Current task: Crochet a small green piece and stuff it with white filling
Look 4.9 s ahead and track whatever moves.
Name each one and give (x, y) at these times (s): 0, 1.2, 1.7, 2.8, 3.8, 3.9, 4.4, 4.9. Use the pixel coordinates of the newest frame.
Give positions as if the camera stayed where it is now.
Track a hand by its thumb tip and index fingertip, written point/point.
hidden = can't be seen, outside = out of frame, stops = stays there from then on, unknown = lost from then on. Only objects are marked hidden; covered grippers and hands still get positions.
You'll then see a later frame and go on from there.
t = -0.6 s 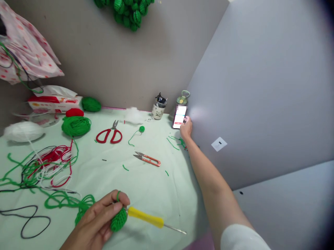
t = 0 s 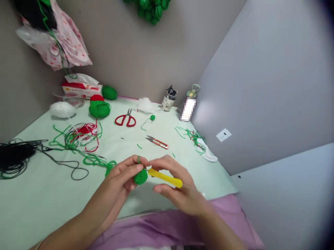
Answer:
yellow-handled crochet hook: (166, 178) (172, 186) (171, 184) (168, 179) (175, 171) (175, 171) (175, 169) (180, 177)
small green crochet piece: (140, 177) (148, 193) (145, 184) (143, 178) (143, 178) (143, 178) (144, 180) (141, 178)
left hand: (146, 162)/(147, 164) (152, 192)/(151, 159) (146, 182)/(147, 162) (146, 177)/(145, 158) (146, 175)/(145, 161) (146, 175)/(146, 161) (146, 176)/(146, 162) (144, 177)/(145, 161)
right hand: (154, 186)/(148, 161) (154, 191)/(157, 187) (145, 185)/(152, 181) (152, 174)/(146, 174) (164, 168)/(156, 171) (164, 168)/(157, 171) (165, 168)/(158, 173) (164, 176)/(156, 179)

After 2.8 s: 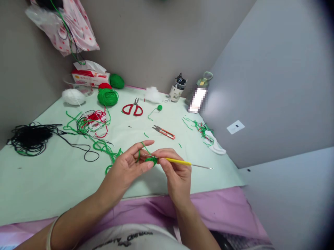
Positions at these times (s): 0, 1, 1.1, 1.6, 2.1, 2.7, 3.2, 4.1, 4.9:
yellow-handled crochet hook: (177, 162) (185, 155) (185, 155) (185, 154) (190, 161) (193, 168) (189, 175) (187, 157) (185, 160)
left hand: (155, 159)/(154, 142) (155, 158)/(154, 145) (155, 158)/(154, 145) (155, 159)/(155, 146) (152, 160)/(153, 145) (153, 159)/(154, 146) (153, 159)/(153, 146) (157, 158)/(154, 158) (158, 163)/(154, 140)
right hand: (161, 156)/(156, 156) (173, 152)/(166, 154) (173, 152)/(166, 155) (175, 151)/(167, 156) (174, 159)/(165, 161) (173, 164)/(165, 165) (168, 168)/(160, 167) (172, 153)/(164, 154) (168, 156)/(160, 157)

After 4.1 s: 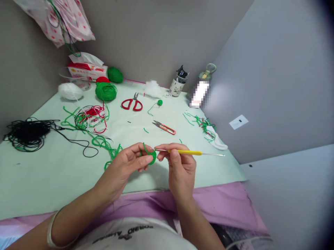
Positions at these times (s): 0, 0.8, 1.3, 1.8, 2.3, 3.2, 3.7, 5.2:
yellow-handled crochet hook: (188, 152) (186, 155) (186, 153) (186, 149) (184, 179) (190, 155) (195, 158) (189, 153)
left hand: (156, 153)/(153, 153) (157, 158)/(153, 134) (157, 157)/(152, 133) (155, 154)/(152, 136) (150, 157)/(152, 138) (156, 154)/(157, 137) (157, 150)/(160, 142) (156, 153)/(156, 137)
right hand: (172, 148)/(164, 148) (168, 151)/(159, 152) (170, 151)/(163, 152) (173, 148)/(167, 152) (164, 166)/(155, 165) (171, 152)/(166, 153) (171, 154)/(164, 152) (172, 150)/(164, 152)

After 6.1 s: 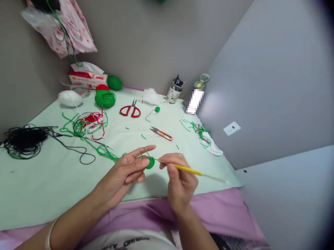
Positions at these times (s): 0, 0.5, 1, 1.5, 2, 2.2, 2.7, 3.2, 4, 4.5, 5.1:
yellow-handled crochet hook: (187, 169) (167, 191) (183, 157) (183, 155) (184, 159) (186, 156) (169, 195) (186, 164) (181, 164) (180, 165) (184, 162)
right hand: (165, 163)/(157, 161) (158, 169)/(150, 162) (168, 154)/(163, 157) (171, 154)/(163, 159) (169, 156)/(162, 157) (172, 155)/(163, 159) (157, 174)/(147, 167) (169, 160)/(160, 163) (164, 159)/(158, 160) (161, 161)/(155, 161) (168, 158)/(162, 159)

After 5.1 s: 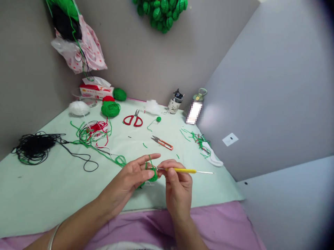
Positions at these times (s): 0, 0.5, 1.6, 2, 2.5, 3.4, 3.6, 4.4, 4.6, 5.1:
yellow-handled crochet hook: (184, 170) (181, 173) (213, 160) (191, 168) (194, 175) (193, 189) (174, 208) (196, 172) (191, 171) (194, 181)
small green crochet piece: (153, 175) (155, 178) (197, 167) (165, 180) (167, 178) (158, 172) (162, 173) (159, 169) (163, 175) (158, 172)
loose green yarn: (117, 160) (117, 160) (87, 136) (86, 150) stops
left hand: (157, 169)/(160, 154) (159, 171)/(161, 159) (90, 135)/(103, 127) (143, 136)/(163, 145) (169, 179)/(170, 157) (162, 171)/(162, 153) (165, 171)/(162, 154) (164, 166)/(166, 156) (165, 171)/(167, 158) (163, 172)/(163, 157)
right hand: (169, 166)/(164, 167) (164, 168)/(158, 170) (209, 157)/(206, 158) (183, 166)/(176, 171) (180, 170)/(174, 173) (172, 179)/(165, 176) (166, 182)/(160, 176) (179, 168)/(172, 168) (175, 167)/(169, 167) (175, 176)/(167, 173)

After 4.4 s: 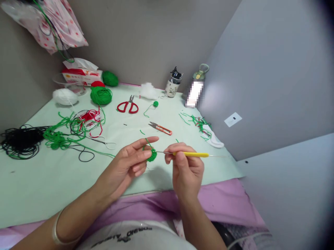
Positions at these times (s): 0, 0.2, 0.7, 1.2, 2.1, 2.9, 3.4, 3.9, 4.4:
yellow-handled crochet hook: (193, 154) (188, 154) (191, 164) (186, 157) (186, 149) (194, 158) (193, 162) (187, 148) (169, 186)
small green crochet piece: (151, 154) (157, 160) (152, 157) (156, 161) (153, 160) (151, 156) (150, 154) (154, 159) (155, 157)
left hand: (157, 151)/(159, 140) (159, 156)/(161, 142) (156, 157)/(157, 141) (158, 156)/(158, 138) (156, 158)/(159, 144) (156, 154)/(159, 141) (154, 150)/(159, 143) (156, 154)/(159, 143) (158, 155)/(158, 140)
right hand: (174, 151)/(165, 152) (169, 151)/(162, 151) (170, 160)/(160, 157) (170, 153)/(162, 155) (174, 148)/(166, 153) (174, 155)/(166, 155) (171, 156)/(165, 152) (175, 148)/(168, 152) (162, 164)/(152, 160)

